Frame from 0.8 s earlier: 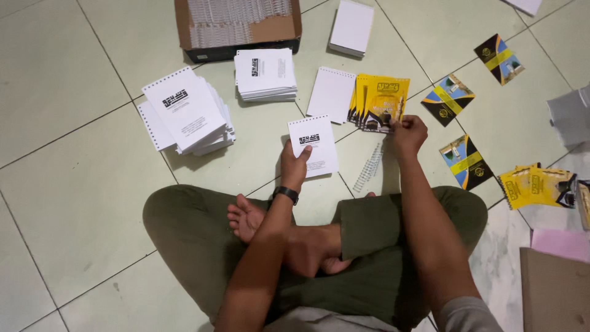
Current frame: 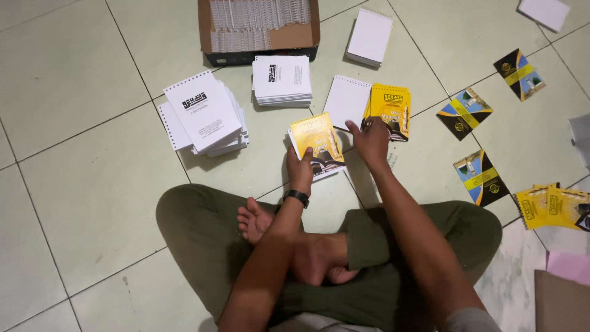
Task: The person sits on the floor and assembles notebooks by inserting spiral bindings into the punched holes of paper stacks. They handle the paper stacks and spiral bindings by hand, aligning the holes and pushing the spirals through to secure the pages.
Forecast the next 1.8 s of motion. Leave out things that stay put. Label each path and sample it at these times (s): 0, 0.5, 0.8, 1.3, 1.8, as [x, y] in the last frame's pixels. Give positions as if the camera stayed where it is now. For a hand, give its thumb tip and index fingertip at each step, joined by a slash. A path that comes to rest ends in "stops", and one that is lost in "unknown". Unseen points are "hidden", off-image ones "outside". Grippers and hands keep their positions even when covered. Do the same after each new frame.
white punched paper stack with black logo: [317, 150] [315, 150] [312, 151] [317, 150] [329, 149]
blank white punched cover sheet: [347, 102] [349, 104] [353, 99] [321, 146] hidden
left hand: [312, 148]/[305, 142] [311, 149]/[305, 144] [308, 151]/[304, 147] [314, 146]/[308, 142] [322, 160]/[314, 141]
right hand: [345, 121]/[366, 123] [351, 124]/[369, 121] [356, 119]/[369, 122] [333, 164]/[340, 152] [337, 165]/[339, 153]

